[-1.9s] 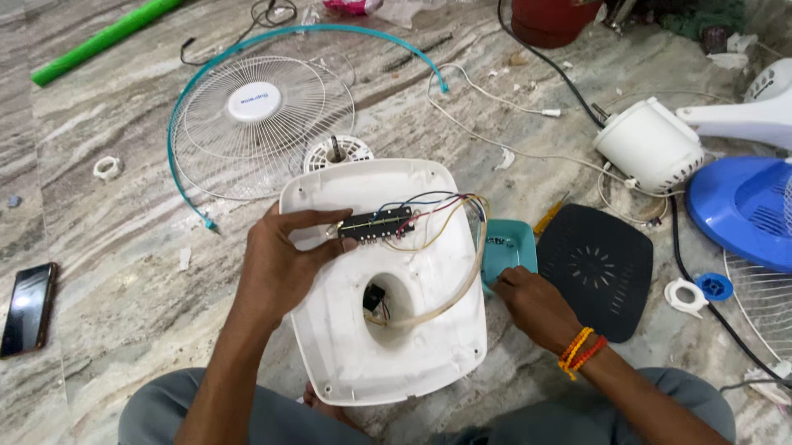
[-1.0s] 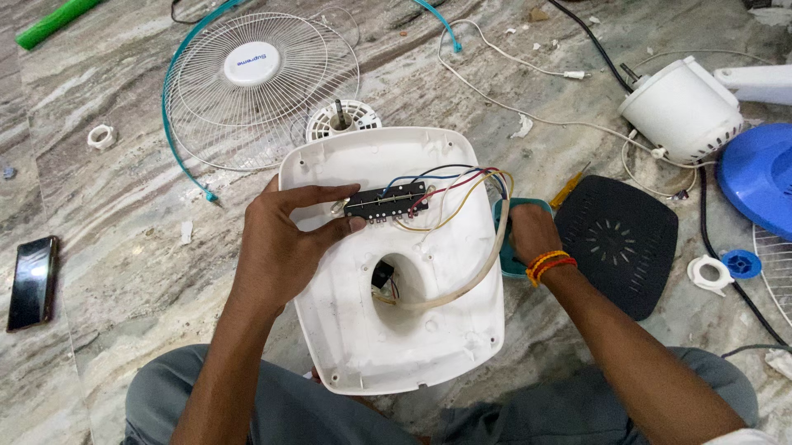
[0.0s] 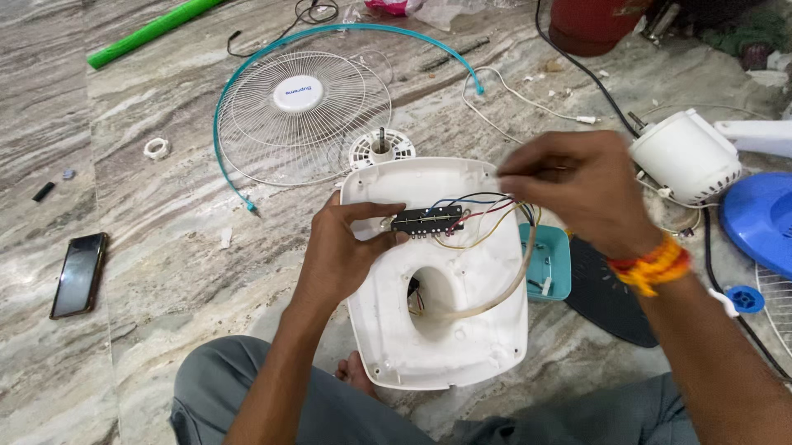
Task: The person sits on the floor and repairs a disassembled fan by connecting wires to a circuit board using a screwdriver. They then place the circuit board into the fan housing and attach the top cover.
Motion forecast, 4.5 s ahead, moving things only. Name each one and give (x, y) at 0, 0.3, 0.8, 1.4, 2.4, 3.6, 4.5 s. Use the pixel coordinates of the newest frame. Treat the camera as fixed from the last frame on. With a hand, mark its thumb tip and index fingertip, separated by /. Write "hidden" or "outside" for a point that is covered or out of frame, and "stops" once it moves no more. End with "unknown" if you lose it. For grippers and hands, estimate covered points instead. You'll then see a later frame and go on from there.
right hand: (507, 187)/(505, 171) (456, 195)/(453, 185) (470, 215)/(466, 206) (465, 216)/(459, 207) (464, 212)/(454, 205) (464, 209)/(456, 197) (457, 212)/(456, 202)

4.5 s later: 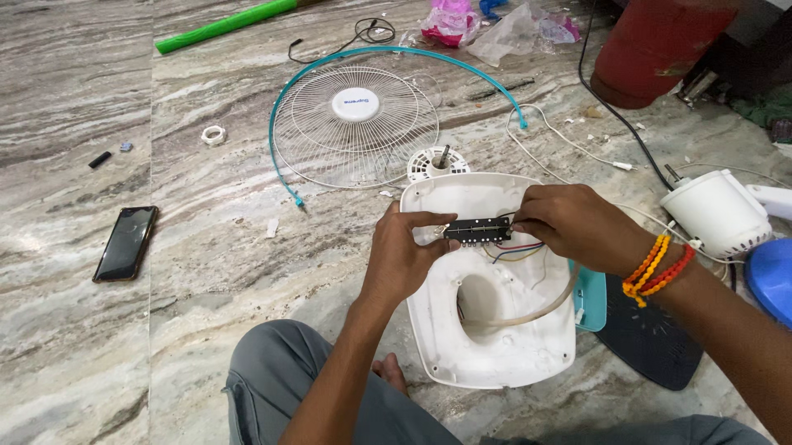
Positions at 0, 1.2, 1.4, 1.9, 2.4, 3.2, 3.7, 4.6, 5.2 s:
yellow screwdriver: hidden hidden hidden hidden hidden hidden hidden (618, 263) (636, 230)
right hand: (519, 231)/(517, 222) (517, 233)/(515, 223) (516, 233)/(514, 222) (516, 233)/(513, 220) (519, 231)/(517, 221) (518, 232)/(519, 223) (524, 228)/(523, 208) (627, 257)/(626, 264) (648, 239)/(659, 241)

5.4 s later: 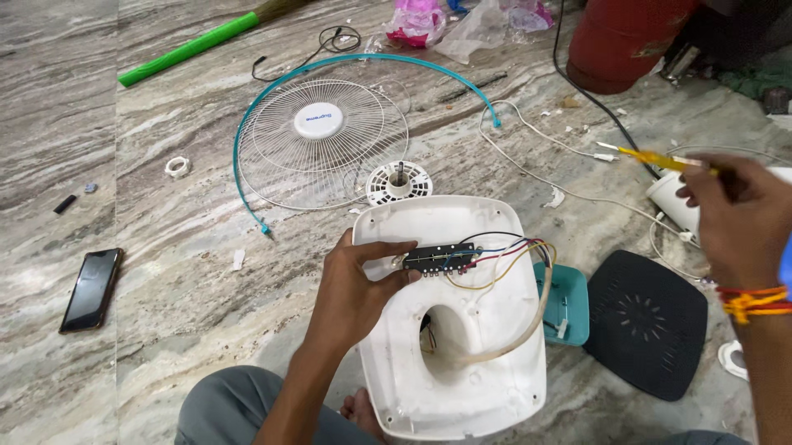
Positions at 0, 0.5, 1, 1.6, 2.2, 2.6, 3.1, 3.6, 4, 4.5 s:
white plastic fan base housing: (450, 315) (449, 315) (451, 315) (451, 315) (452, 314) (452, 313) (451, 313) (452, 313) (451, 313) (449, 299)
yellow screwdriver: (656, 159) (528, 250) (521, 250) (520, 249) (498, 256) (503, 254) (512, 254) (508, 253) (505, 252) (493, 234)
right hand: (692, 173)/(694, 170) (551, 251)/(540, 220) (555, 261)/(544, 233) (552, 259)/(540, 226) (544, 272)/(502, 242) (541, 272)/(521, 236) (555, 282)/(531, 246) (554, 279)/(529, 240) (559, 277)/(522, 242) (514, 252)/(514, 224)

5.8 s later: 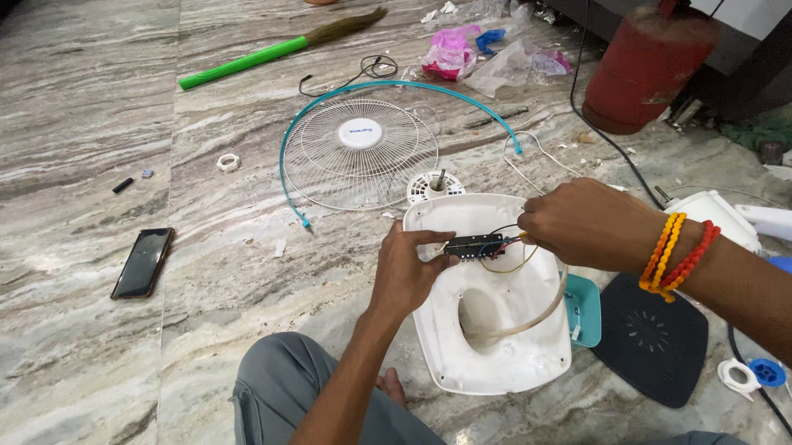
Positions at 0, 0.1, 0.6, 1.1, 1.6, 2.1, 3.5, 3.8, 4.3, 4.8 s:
right hand: (540, 239)/(539, 234) (544, 236)/(541, 233) (543, 239)/(542, 234) (537, 240)/(553, 233) (548, 234)/(531, 229) (546, 240)/(537, 225) (541, 238)/(539, 215) (554, 227)/(538, 224) (540, 234)/(553, 225) (541, 236)/(540, 233)

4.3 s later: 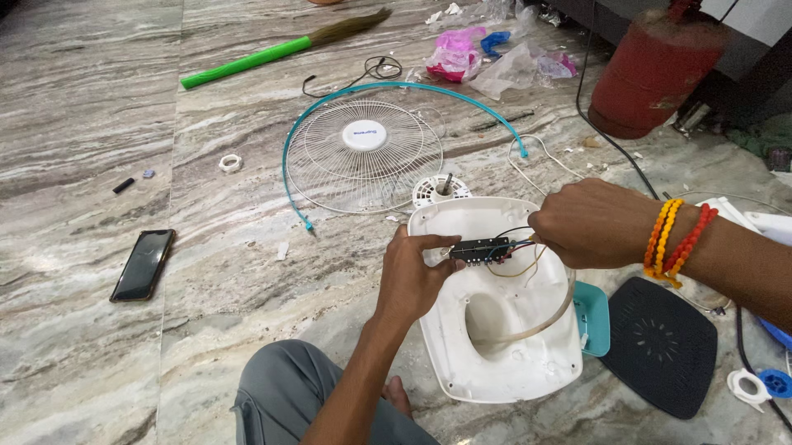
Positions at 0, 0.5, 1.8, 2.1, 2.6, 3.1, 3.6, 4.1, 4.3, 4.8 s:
right hand: (547, 242)/(561, 232) (548, 243)/(547, 240) (543, 242)/(550, 233) (556, 245)/(545, 236) (549, 243)/(564, 243) (533, 238)/(563, 246) (571, 248)/(550, 238) (540, 244)/(569, 251) (543, 254)/(559, 241) (586, 264)/(561, 245)

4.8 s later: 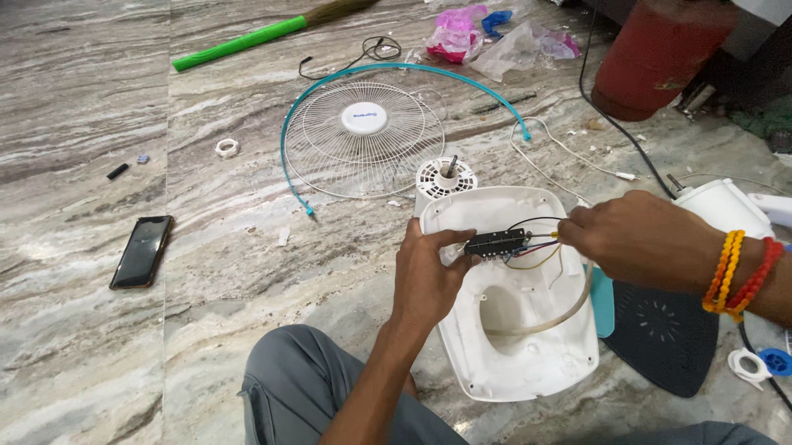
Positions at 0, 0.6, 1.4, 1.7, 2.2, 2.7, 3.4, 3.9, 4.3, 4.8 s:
yellow screwdriver: (554, 235) (558, 237) (655, 302) (637, 337) (650, 343) (650, 343) hidden hidden hidden hidden
left hand: (478, 261)/(470, 230) (479, 264)/(472, 233) (480, 258)/(472, 228) (482, 257)/(477, 228) (494, 257)/(489, 226) (491, 253)/(487, 223) (488, 254)/(482, 224) stops
right hand: (601, 250)/(575, 231) (555, 229)/(573, 236) (635, 282)/(644, 280) (624, 322)/(640, 326) (646, 257)/(646, 250) (569, 280)/(543, 244) (570, 286)/(548, 263) (539, 276)/(521, 252) (527, 271)/(517, 252) (521, 267)/(514, 252)

